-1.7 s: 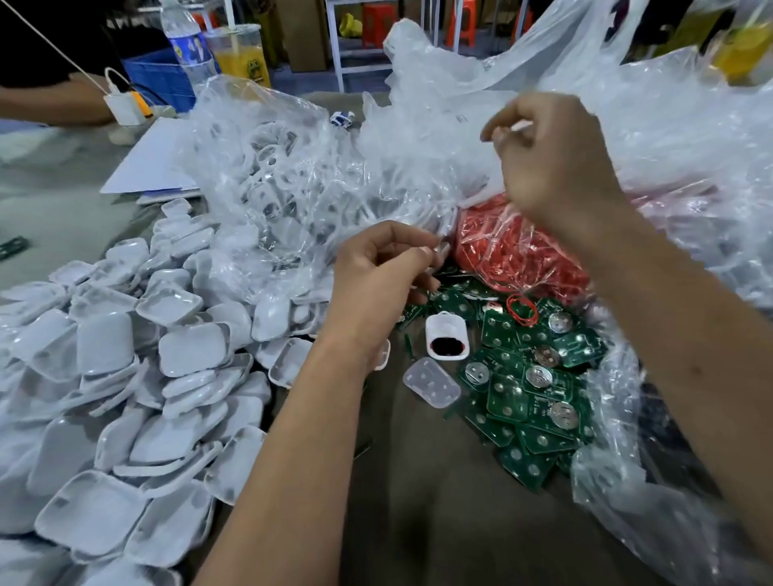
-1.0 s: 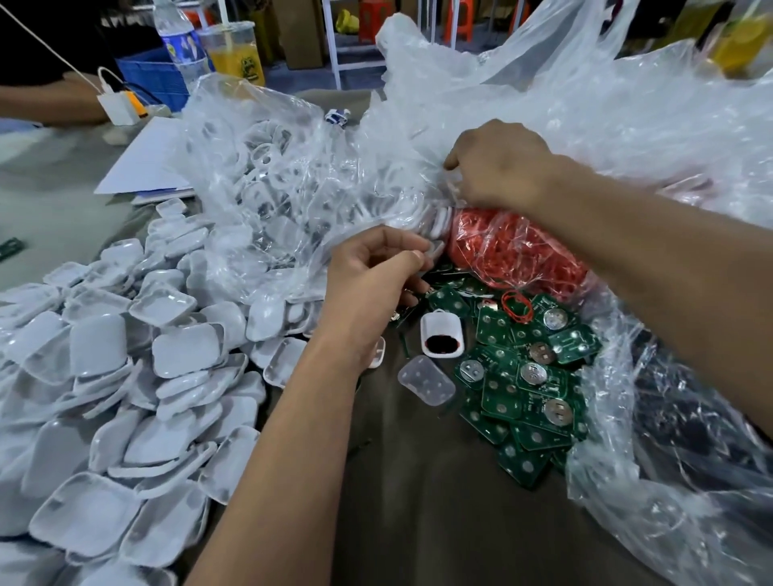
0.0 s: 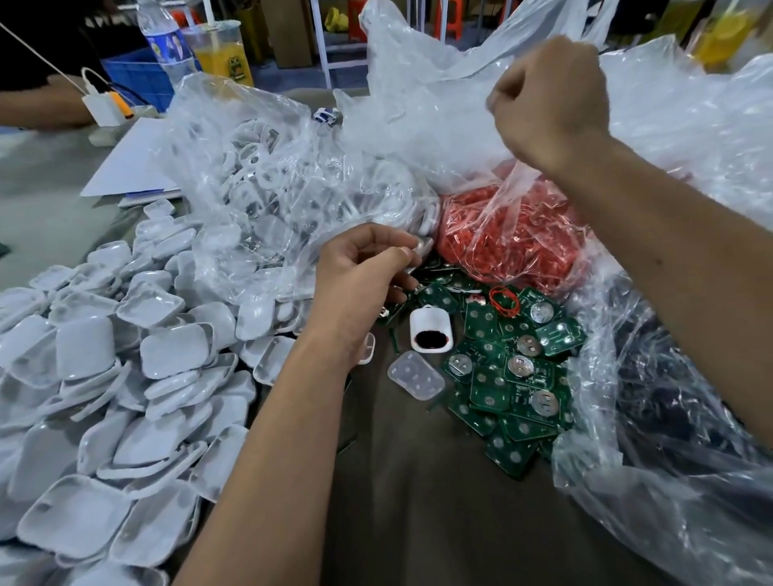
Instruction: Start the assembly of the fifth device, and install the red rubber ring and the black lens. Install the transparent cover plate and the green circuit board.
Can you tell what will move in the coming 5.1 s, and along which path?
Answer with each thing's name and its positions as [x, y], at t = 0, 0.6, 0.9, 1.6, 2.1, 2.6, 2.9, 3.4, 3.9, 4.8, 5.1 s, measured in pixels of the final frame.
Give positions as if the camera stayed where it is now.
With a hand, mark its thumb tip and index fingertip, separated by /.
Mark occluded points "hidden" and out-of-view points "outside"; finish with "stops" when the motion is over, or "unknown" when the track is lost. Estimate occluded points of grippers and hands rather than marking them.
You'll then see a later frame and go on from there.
white device shell with black lens: [431, 329] [431, 329] [431, 329] [431, 329] [446, 337] [446, 307] [446, 278] [453, 290] [453, 288] [452, 279] [452, 280]
transparent cover plate: hidden [447, 243] [437, 244] [485, 249] [476, 273] [470, 255] [472, 249] [454, 286] [454, 284] stops
large clear plastic bag: [495, 103] [536, 128] stops
left hand: [404, 260]/[415, 252] [431, 256]/[435, 255] [422, 254]/[424, 258] [388, 302]/[427, 272] [436, 357]/[458, 305] [455, 333]/[443, 301] [463, 300]/[445, 275] [478, 307]/[452, 244] [472, 305]/[454, 247] [469, 299]/[446, 247] [470, 300]/[447, 249]
right hand: [504, 90]/[502, 89] [459, 250]/[459, 252] [486, 215]/[458, 241] [487, 226]/[478, 229] [466, 249]/[471, 259] [473, 257]/[464, 254] [477, 247]/[480, 245] [449, 274]/[464, 267] [446, 279]/[463, 271] [458, 276]/[460, 268] [456, 280]/[459, 271]

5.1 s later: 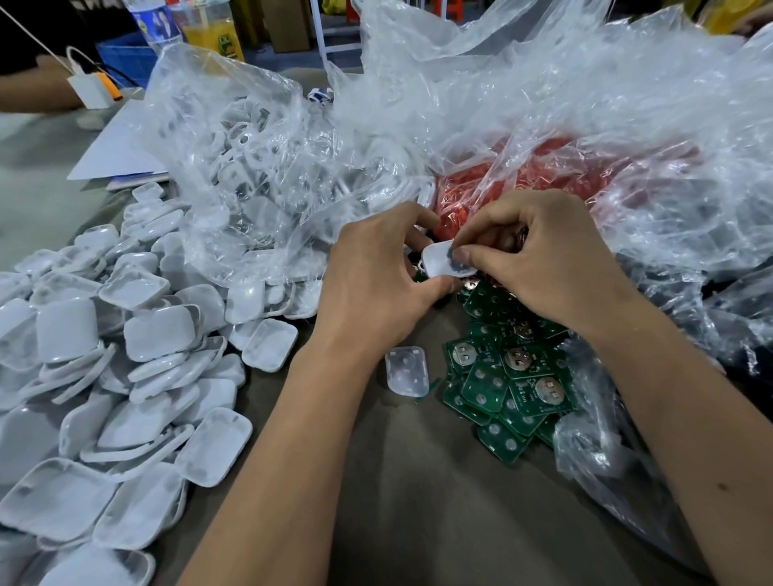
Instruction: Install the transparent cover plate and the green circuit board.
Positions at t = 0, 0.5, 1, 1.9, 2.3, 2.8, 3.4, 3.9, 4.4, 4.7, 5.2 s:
white device shell with black lens: [447, 260] [443, 259] [430, 246] [408, 204] [448, 229] [458, 237] stops
transparent cover plate: [447, 259] [444, 258] [431, 244] [409, 202] [449, 231] [459, 238] stops
left hand: [466, 280]/[442, 228] [448, 287]/[433, 232] [434, 272]/[410, 228] [395, 200]/[423, 198] [432, 228]/[458, 226] [449, 231]/[467, 227] [448, 234]/[471, 225] [434, 232]/[467, 215] [440, 233]/[471, 214] [441, 232]/[467, 220] [444, 236]/[472, 223]
right hand: [451, 260]/[454, 250] [449, 243]/[460, 232] [446, 267]/[443, 221] [455, 191]/[459, 179] [464, 218]/[466, 215] [453, 239]/[456, 228] [466, 211]/[461, 212] [475, 222]/[481, 220] [465, 245]/[465, 234] [456, 251]/[464, 234] [457, 252]/[462, 237]

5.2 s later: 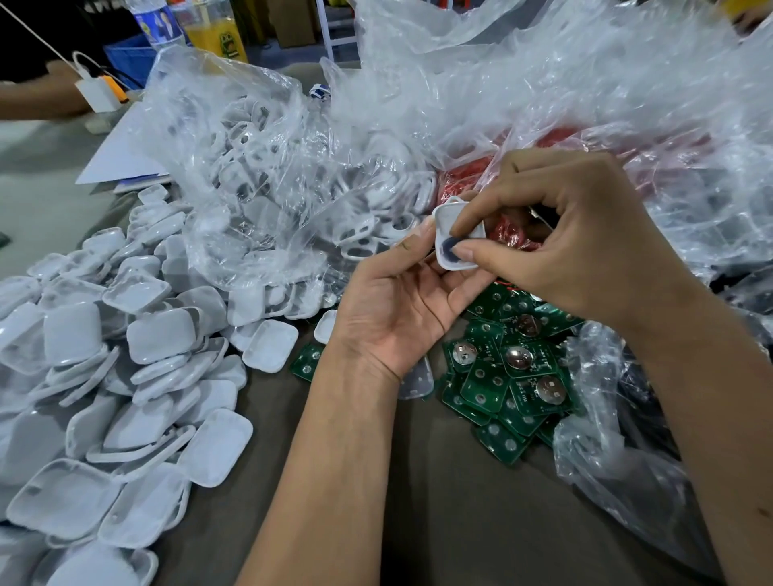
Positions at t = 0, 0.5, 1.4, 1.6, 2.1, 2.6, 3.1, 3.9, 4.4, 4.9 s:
white device shell with black lens: [455, 236] [457, 235] [460, 232] [458, 227] [458, 224] [447, 212] [459, 218] stops
transparent cover plate: [455, 237] [457, 236] [460, 234] [459, 230] [460, 223] [448, 212] [460, 216] hidden hidden hidden
green circuit board: hidden hidden hidden hidden [523, 190] [532, 172] [502, 172] [474, 208] [472, 214] [470, 216]
left hand: [441, 235]/[470, 221] [442, 236]/[468, 224] [442, 230]/[472, 217] [443, 229]/[476, 218] [464, 237]/[466, 211] [457, 248]/[432, 197] [474, 249]/[450, 203] [487, 257]/[455, 219] stops
right hand: [454, 251]/[459, 236] [459, 254]/[459, 236] [466, 232]/[488, 194] [534, 141]/[516, 177] [504, 193]/[520, 168] [540, 145]/[517, 147] [501, 185]/[509, 155] [486, 187]/[492, 190] [481, 194]/[488, 197] [480, 196]/[489, 196]

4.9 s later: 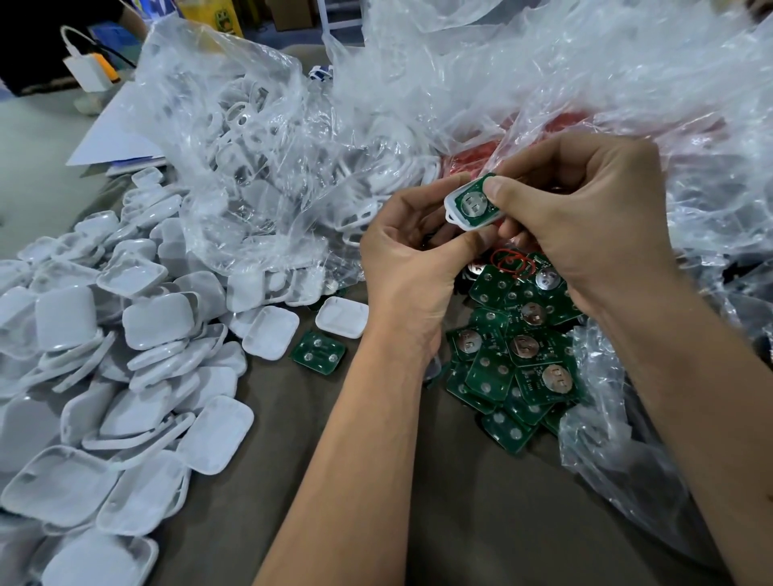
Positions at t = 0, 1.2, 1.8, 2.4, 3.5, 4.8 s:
left hand: [496, 242]/[463, 202] [496, 242]/[467, 205] [492, 233]/[477, 182] [489, 237]/[479, 179] [486, 239]/[481, 178] [442, 196]/[484, 193]
right hand: [489, 179]/[498, 180] [488, 197]/[489, 198] [486, 199]/[493, 185] [490, 213]/[495, 195] [489, 211]/[501, 199] [468, 188]/[474, 173]

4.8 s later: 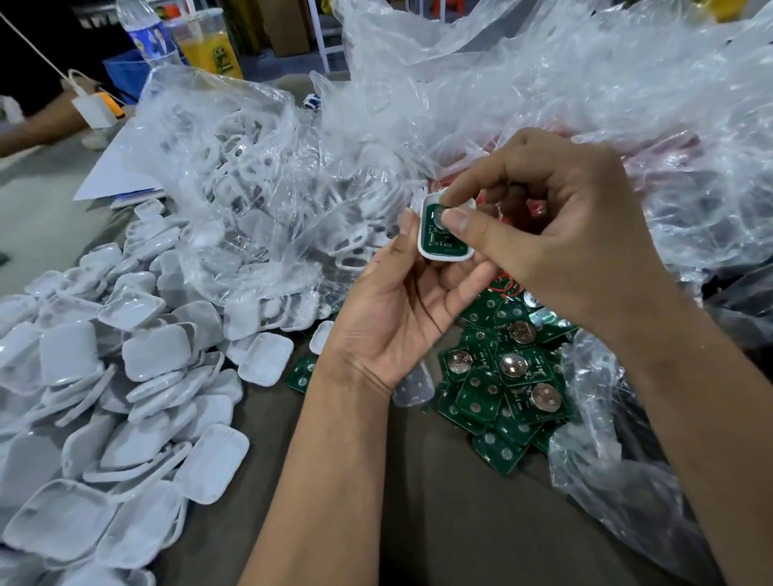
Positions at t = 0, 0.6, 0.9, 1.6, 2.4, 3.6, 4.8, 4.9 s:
white device shell with black lens: [444, 227] [450, 231] [451, 233] [450, 235] [451, 238] [457, 243] [456, 233] [458, 232]
green circuit board: [444, 231] [451, 235] [452, 237] [451, 240] [452, 243] [458, 247] [456, 238] [458, 237]
left hand: [423, 225]/[464, 220] [419, 223]/[464, 225] [420, 228]/[466, 229] [421, 229]/[465, 229] [423, 233]/[462, 233] [432, 237]/[470, 241] [438, 233]/[471, 224] [440, 232]/[470, 226]
right hand: [447, 217]/[452, 202] [450, 227]/[462, 213] [453, 229]/[465, 217] [448, 239]/[466, 216] [449, 241]/[466, 228] [455, 246]/[469, 230] [457, 238]/[465, 217] [457, 236]/[465, 215]

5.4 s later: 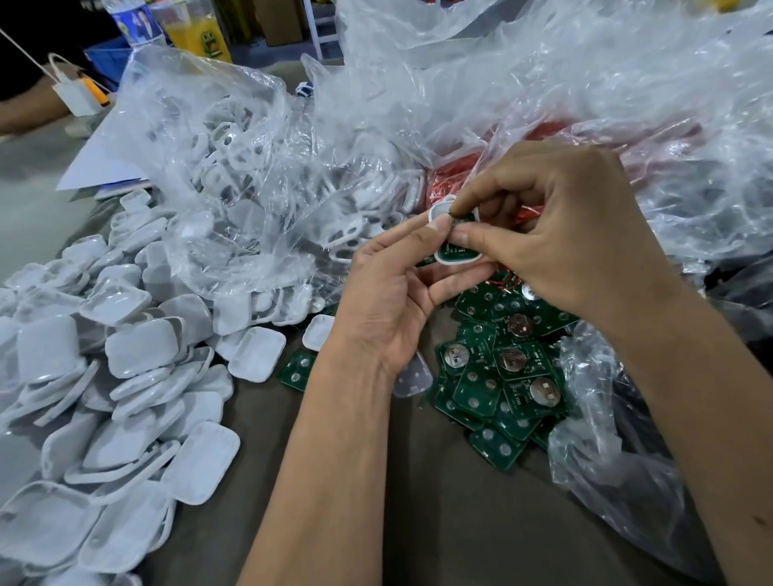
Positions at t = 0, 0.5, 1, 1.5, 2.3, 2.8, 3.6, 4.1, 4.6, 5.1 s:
white device shell with black lens: [453, 230] [452, 230] [448, 220] [449, 221] [446, 215] [448, 213] [451, 217] [455, 222] [451, 216] [456, 214]
green circuit board: [457, 240] [457, 237] [450, 229] [450, 229] [449, 223] [451, 220] [451, 224] [454, 229] [451, 222] [454, 217]
left hand: [452, 227]/[466, 221] [446, 227]/[462, 215] [442, 221]/[458, 202] [434, 236]/[455, 210] [442, 223]/[458, 205] [446, 217]/[457, 194] [427, 220]/[448, 211] [430, 222]/[454, 214] [424, 220]/[454, 210] [430, 218]/[457, 204]
right hand: [449, 235]/[454, 214] [476, 210]/[453, 206] [462, 225]/[454, 209] [462, 224]/[456, 206] [461, 215]/[488, 173] [463, 207]/[471, 184] [450, 215]/[456, 197] [452, 225]/[454, 206] [451, 216]/[456, 198] [457, 207]/[457, 195]

